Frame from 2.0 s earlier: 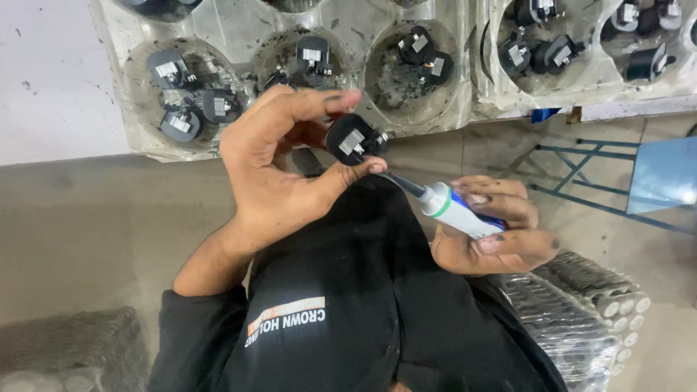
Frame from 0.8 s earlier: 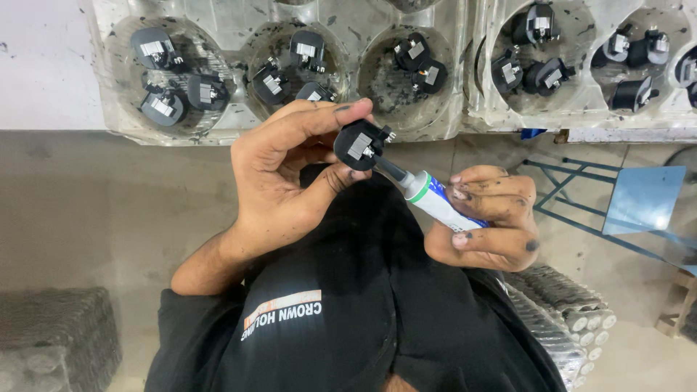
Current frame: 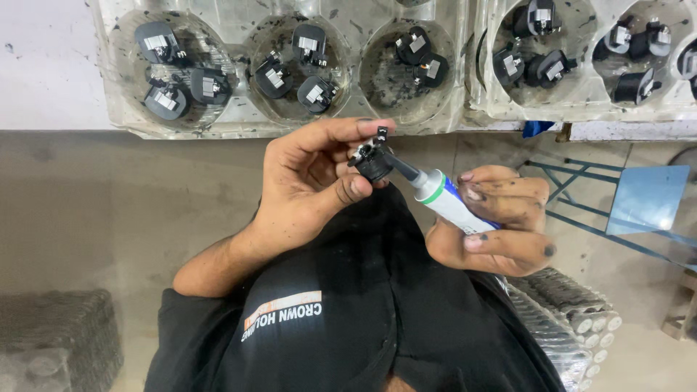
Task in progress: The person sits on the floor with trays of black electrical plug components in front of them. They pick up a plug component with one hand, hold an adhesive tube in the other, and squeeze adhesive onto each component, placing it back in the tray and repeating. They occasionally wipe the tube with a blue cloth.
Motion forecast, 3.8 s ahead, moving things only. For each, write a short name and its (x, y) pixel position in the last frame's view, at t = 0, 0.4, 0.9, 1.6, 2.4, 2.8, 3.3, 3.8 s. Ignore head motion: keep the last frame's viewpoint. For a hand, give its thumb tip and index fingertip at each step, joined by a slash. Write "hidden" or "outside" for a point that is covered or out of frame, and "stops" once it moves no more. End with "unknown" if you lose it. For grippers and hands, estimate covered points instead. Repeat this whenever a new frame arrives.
white adhesive tube with black nozzle: (446, 200) (441, 192) (527, 184) (615, 156) (597, 168) (510, 167) (490, 156) (481, 160)
black plug component: (372, 160) (365, 159) (378, 98) (405, 79) hidden hidden hidden (400, 58)
black plug component: (432, 70) (432, 70) (432, 70) (432, 70) (462, 91) (392, 106) (404, 106) (410, 111)
left hand: (368, 184)/(371, 131) (353, 178)/(365, 134) (376, 118)/(376, 68) (430, 104)/(411, 56) (475, 110)/(482, 58) (427, 115)/(403, 81) (420, 111)/(410, 69) (415, 121)/(419, 75)
right hand: (440, 193)/(480, 229) (441, 185)/(475, 220) (512, 189)/(558, 220) (608, 164)/(636, 199) (595, 176)/(622, 203) (502, 172)/(552, 189) (482, 153)/(526, 180) (485, 148)/(509, 189)

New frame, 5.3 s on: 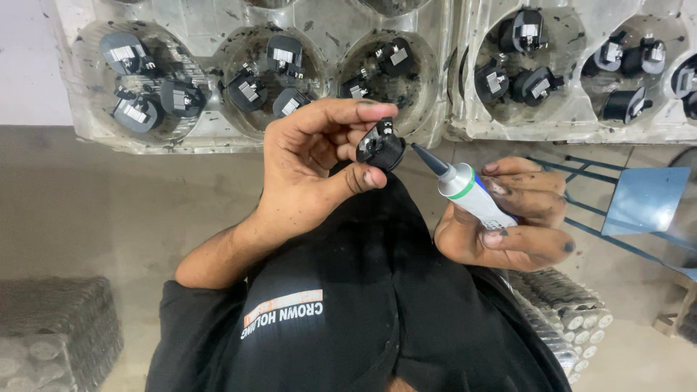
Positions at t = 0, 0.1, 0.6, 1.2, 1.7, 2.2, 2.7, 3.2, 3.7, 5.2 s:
white adhesive tube with black nozzle: (470, 194) (468, 194) (463, 187) (457, 172) (528, 159) (550, 178) (540, 174) (523, 181) (455, 179) (471, 176)
black plug component: (380, 147) (382, 147) (387, 151) (381, 140) (391, 109) (408, 109) (397, 115) stops
black plug component: (395, 58) (395, 58) (395, 58) (395, 58) (395, 58) (395, 58) (383, 1) (372, 120) (363, 132) (378, 132)
left hand: (382, 175)/(379, 117) (380, 175)/(380, 116) (383, 176)/(385, 125) (363, 158)/(378, 119) (382, 124)/(392, 74) (400, 118)/(408, 92) (413, 65)/(402, 36) (404, 139)/(394, 91) (371, 146)/(352, 103) (381, 158)/(377, 104)
right hand: (466, 202)/(506, 225) (466, 195)/(509, 220) (461, 181)/(498, 221) (459, 158)/(489, 201) (522, 165)/(560, 196) (544, 197)/(587, 213) (536, 185)/(573, 207) (518, 193)/(562, 211) (450, 181)/(493, 208) (468, 168)/(505, 208)

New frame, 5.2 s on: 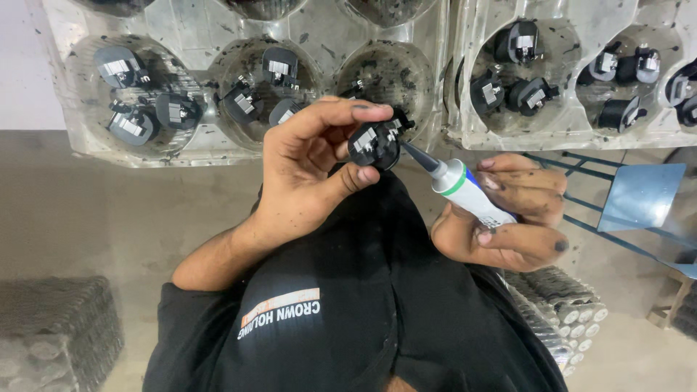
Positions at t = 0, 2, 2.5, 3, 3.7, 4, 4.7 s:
white adhesive tube with black nozzle: (465, 191) (530, 210) (516, 211) (514, 191) (402, 194) (389, 189) (400, 190)
black plug component: (374, 145) (388, 73) stops
black plug component: hidden hidden hidden hidden (299, 151) (302, 143) (309, 135)
right hand: (462, 183)/(498, 223) (518, 222)/(558, 239) (513, 220)/(549, 238) (510, 195)/(549, 222) (407, 185)/(442, 219) (399, 177)/(418, 219) (407, 177)/(423, 220)

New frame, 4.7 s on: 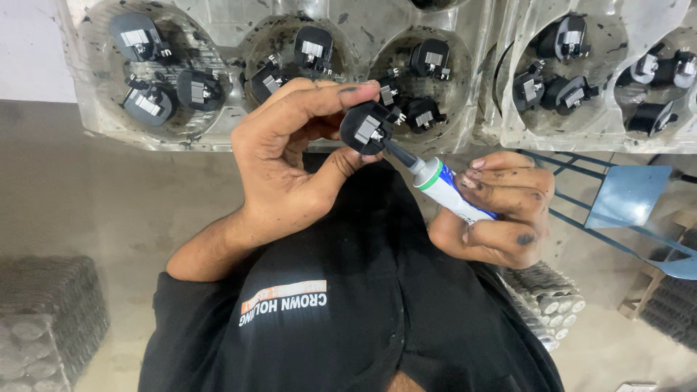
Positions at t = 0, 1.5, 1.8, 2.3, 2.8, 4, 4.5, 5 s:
white adhesive tube with black nozzle: (446, 188) (456, 191) (468, 193) (547, 218) (580, 249) (655, 162) (679, 163) (646, 160)
blue cloth: hidden (547, 148) (547, 148) (547, 148) (547, 148) (592, 95) (603, 125) (603, 124)
black plug component: (367, 127) (381, 158) (385, 160) hidden hidden hidden hidden hidden
left hand: (371, 145)/(361, 101) (363, 178)/(375, 137) (376, 180)/(384, 131) (361, 47)/(365, 15) (469, 109)/(471, 82) (619, 110)/(633, 97) (655, 132)/(659, 116) (650, 139)/(653, 131)
right hand: (453, 175)/(472, 221) (459, 177)/(484, 225) (469, 188)/(508, 224) (542, 231)/(572, 248) (583, 255)/(582, 280) (668, 140)/(675, 158) (691, 135)/outside (658, 144)/(667, 145)

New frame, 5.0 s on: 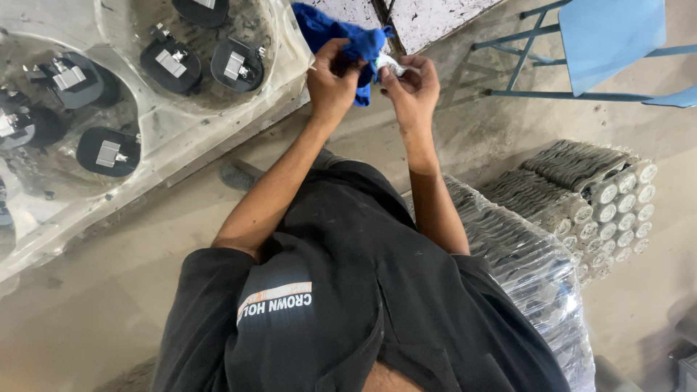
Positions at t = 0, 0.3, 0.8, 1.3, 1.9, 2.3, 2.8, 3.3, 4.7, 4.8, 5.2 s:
white adhesive tube with black nozzle: (390, 66) (392, 69) (401, 80) (387, 85) (377, 92) (380, 96) (381, 100) (383, 109) stops
blue cloth: (346, 44) (352, 43) (369, 51) (369, 66) (366, 65) (366, 68) (368, 68) (371, 75) (375, 88) (377, 87) (372, 90)
left hand: (374, 38)/(367, 26) (383, 48)/(374, 33) (376, 39)/(375, 19) (375, 39)/(374, 31) (371, 34)/(371, 34) (371, 42)/(371, 37) (373, 50)/(371, 42) (376, 53)/(373, 47) (378, 62)/(374, 65) stops
right hand: (375, 43)/(397, 31) (374, 70)/(402, 36) (395, 94)/(394, 78) (380, 85)/(370, 91) (377, 84)/(359, 94) (362, 92)/(353, 95) (392, 79)/(368, 93) (372, 105)/(364, 107) (384, 132)/(374, 134) (381, 128)/(374, 138) (391, 118)/(375, 144)

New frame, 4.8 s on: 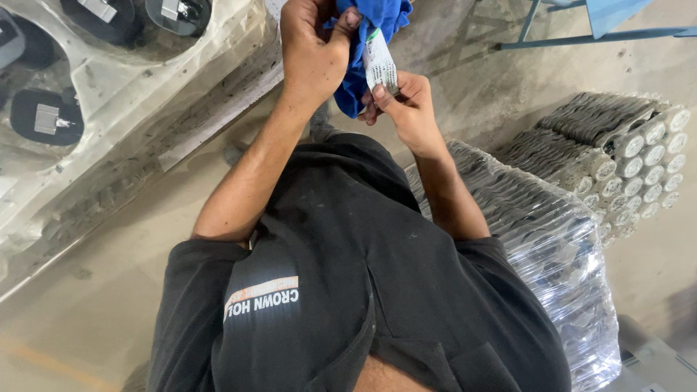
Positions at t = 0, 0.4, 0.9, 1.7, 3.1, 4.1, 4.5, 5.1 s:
white adhesive tube with black nozzle: (379, 60) (375, 61) (379, 71) (409, 78) (385, 95) (406, 88) (390, 92) (402, 76)
blue cloth: (364, 38) (360, 44) (364, 47) (364, 68) (348, 87) (371, 76) (352, 58) (355, 52)
left hand: (358, 3)/(355, 5) (355, 0)/(355, 6) (357, 11)/(353, 18) (363, 18)/(365, 27) (340, 36)/(342, 54) (353, 65)/(347, 58) (342, 44)/(334, 52) (348, 32)/(345, 31)
right hand: (370, 82)/(364, 96) (380, 70)/(365, 103) (389, 105)/(363, 104) (398, 118)/(421, 82) (364, 161)/(375, 152) (422, 85)/(412, 73) (384, 140)/(416, 113) (421, 125)/(437, 83)

